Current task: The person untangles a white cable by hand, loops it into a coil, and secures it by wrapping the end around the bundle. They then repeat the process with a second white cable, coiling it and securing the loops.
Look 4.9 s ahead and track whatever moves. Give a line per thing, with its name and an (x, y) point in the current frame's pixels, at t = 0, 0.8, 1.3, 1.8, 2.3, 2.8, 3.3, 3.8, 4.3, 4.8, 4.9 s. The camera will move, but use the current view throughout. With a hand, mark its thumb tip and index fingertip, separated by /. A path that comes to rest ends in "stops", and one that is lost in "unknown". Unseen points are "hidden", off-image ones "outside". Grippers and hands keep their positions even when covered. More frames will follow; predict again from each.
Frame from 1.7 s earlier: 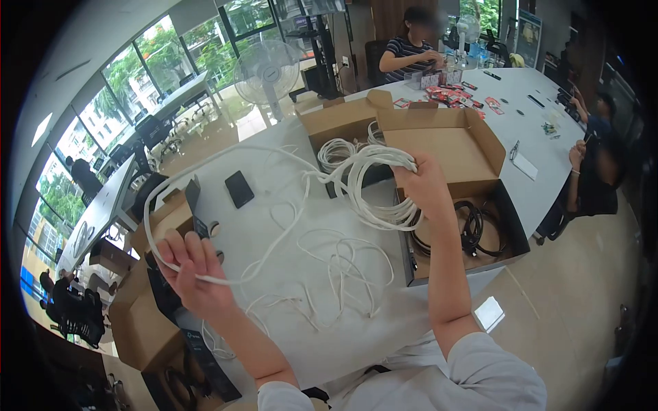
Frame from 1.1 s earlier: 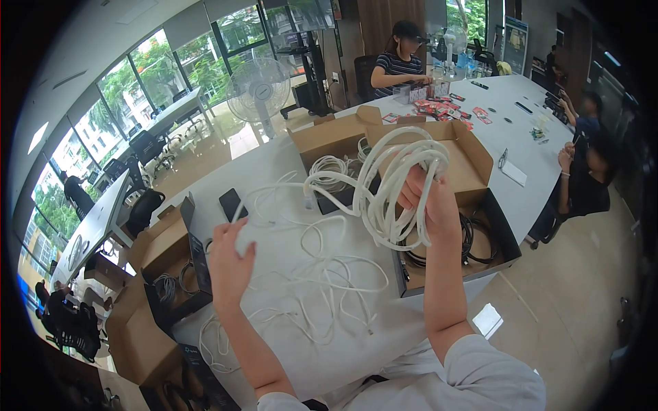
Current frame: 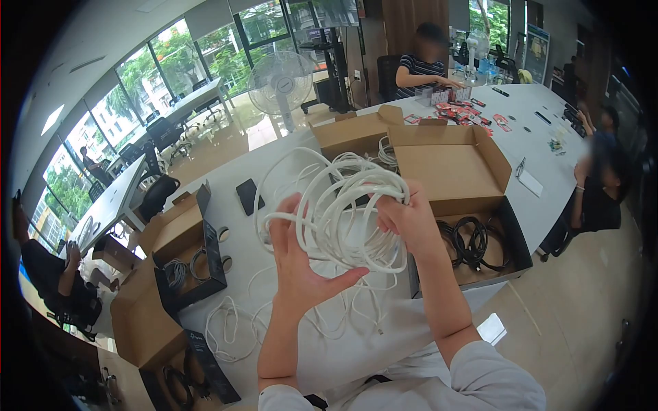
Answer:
thick white network cable: (347, 211) (357, 218) (350, 211) (362, 208) (346, 214) (315, 216) (328, 208) (372, 195) (378, 193) (364, 198) (362, 202)
left hand: (364, 270)/(312, 202) (370, 255)/(349, 213) (377, 256)/(362, 218) (361, 263)/(362, 229) (347, 263)/(355, 245) (310, 243)/(312, 227) (329, 237)/(336, 226) (332, 236)/(312, 199) (317, 230)/(313, 210) (339, 240)/(339, 219) (340, 242)/(347, 221)
right hand: (373, 195)/(362, 188) (387, 219)/(372, 189) (371, 228)/(360, 197) (375, 224)/(365, 193) (366, 222)/(359, 184) (351, 207)/(402, 156) (348, 206)/(341, 199) (395, 180)/(385, 175) (394, 172)/(376, 176) (383, 180)/(372, 182) (380, 182)/(372, 183)

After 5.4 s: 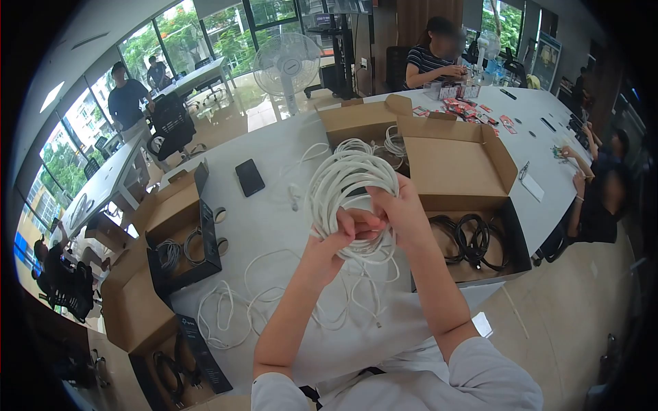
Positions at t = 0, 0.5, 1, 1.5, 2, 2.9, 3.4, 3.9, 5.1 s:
thick white network cable: (352, 200) (358, 213) (373, 234) (363, 207) (376, 209) (337, 199) (349, 207) (362, 210) (406, 222)
left hand: (351, 229)/(351, 222) (362, 236)/(364, 231) (374, 299)/(383, 280) (353, 232)/(351, 213) (336, 223)/(346, 246) (303, 201)/(297, 235) (316, 214)/(307, 241) (340, 219)/(340, 241) (351, 216)/(347, 192)
right hand: (368, 186)/(362, 181) (364, 196)/(389, 145) (367, 203)/(363, 192) (374, 212)/(364, 188) (379, 209)/(373, 170) (398, 174)/(359, 171) (379, 211)/(373, 183) (391, 211)/(390, 192) (421, 197)/(409, 174)

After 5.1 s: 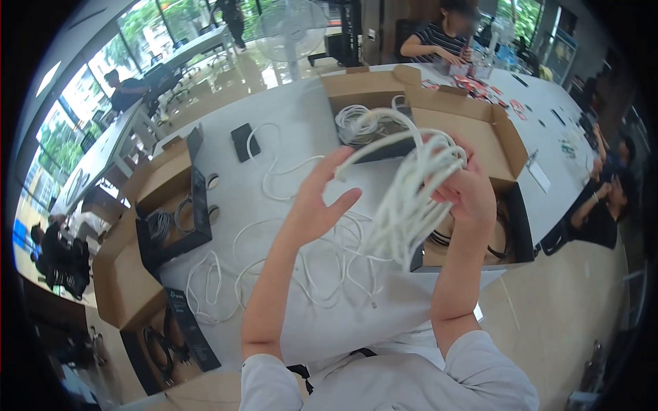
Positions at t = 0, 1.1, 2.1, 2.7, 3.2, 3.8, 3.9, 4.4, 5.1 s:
thick white network cable: (413, 195) (398, 155) (371, 171) (365, 184) (333, 158) (351, 159) (350, 159) (346, 178) (314, 168)
left hand: (351, 184)/(348, 157) (375, 220)/(347, 162) (363, 225)/(303, 134) (331, 242)/(337, 230) (321, 197)/(324, 210) (349, 202)/(357, 186) (344, 208)/(352, 179) (336, 199)/(347, 184) (272, 174)/(282, 204)
right hand: (434, 169)/(421, 141) (426, 142)/(433, 115) (399, 162)/(393, 131) (385, 177)/(379, 141) (366, 170)/(390, 104) (376, 161)/(375, 148) (378, 160)/(376, 147) (375, 172)/(366, 154) (359, 176)/(381, 123)

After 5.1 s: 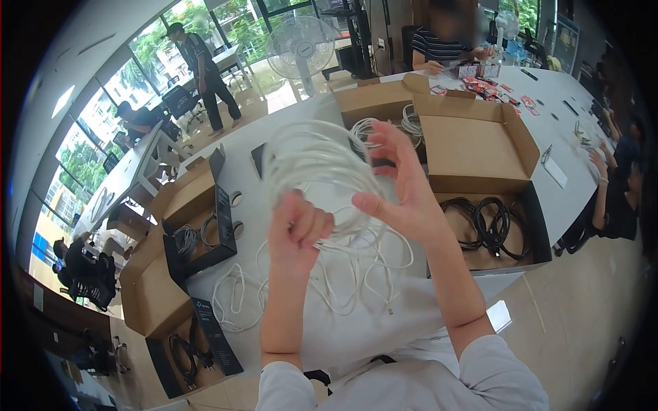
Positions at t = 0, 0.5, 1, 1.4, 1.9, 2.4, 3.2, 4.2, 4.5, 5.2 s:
thick white network cable: (319, 185) (270, 176) (296, 177) (313, 179) (321, 183) (348, 192) (374, 208) (370, 190) (364, 200) (333, 185)
left hand: (282, 192)/(293, 218) (237, 193)/(248, 224) (257, 189)/(264, 220) (282, 189)/(278, 222) (310, 193)/(302, 219) (349, 201)/(345, 190) (294, 193)/(298, 179) (370, 215)/(321, 154) (353, 206)/(333, 166) (305, 192)/(307, 175)
right hand: (358, 189)/(376, 139) (351, 168)/(333, 186) (386, 154)/(370, 154) (383, 159)/(375, 141) (360, 181)/(355, 143) (364, 193)/(356, 181) (393, 203)/(374, 172) (399, 182)/(385, 158) (382, 191)/(369, 171) (363, 192)/(378, 130)

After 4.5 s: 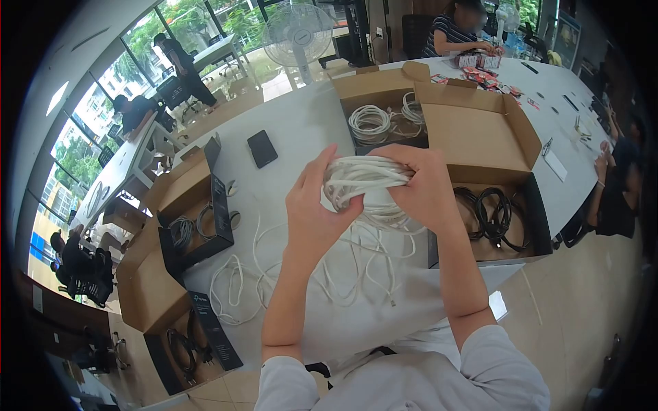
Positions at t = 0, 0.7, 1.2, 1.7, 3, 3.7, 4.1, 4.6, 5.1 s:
thick white network cable: (368, 188) (336, 172) (328, 170) (320, 167) (355, 186) (369, 195) (371, 190) (368, 190) (247, 155)
left hand: (356, 195)/(336, 152) (306, 180)/(308, 162) (295, 176)/(291, 163) (289, 169)/(280, 160) (339, 188)/(323, 166) (369, 197)/(324, 136) (374, 212)/(368, 179) (358, 191)/(356, 191) (218, 170)/(227, 195)
right hand: (387, 178)/(374, 157) (368, 179)/(384, 115) (352, 176)/(358, 147) (345, 181)/(341, 157) (378, 189)/(367, 164) (386, 193)/(373, 169) (386, 191)/(379, 168) (374, 192)/(372, 144) (350, 213)/(361, 207)

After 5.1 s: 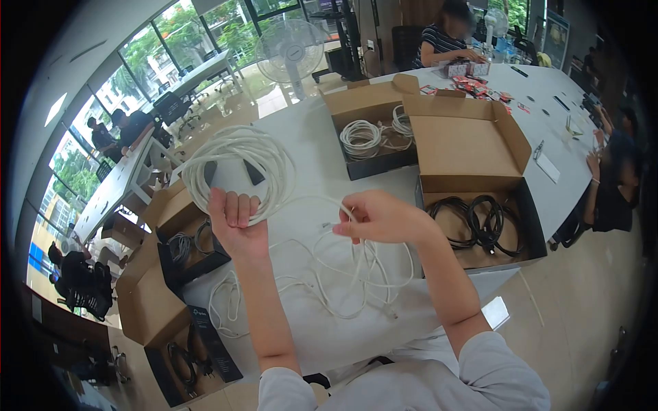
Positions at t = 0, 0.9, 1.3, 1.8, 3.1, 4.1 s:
thick white network cable: (240, 175) (351, 189) (353, 193) (367, 202) (375, 198) (368, 189)
left hand: (213, 189)/(222, 213) (347, 225)/(344, 220) (384, 253)/(352, 229) (394, 250)/(361, 225) (382, 257)/(366, 236) (370, 244)/(353, 237)
right hand: (339, 228)/(350, 222) (374, 167)/(358, 155) (375, 173)/(363, 151) (390, 160)/(384, 139) (380, 189)/(379, 155) (378, 194)/(387, 157)

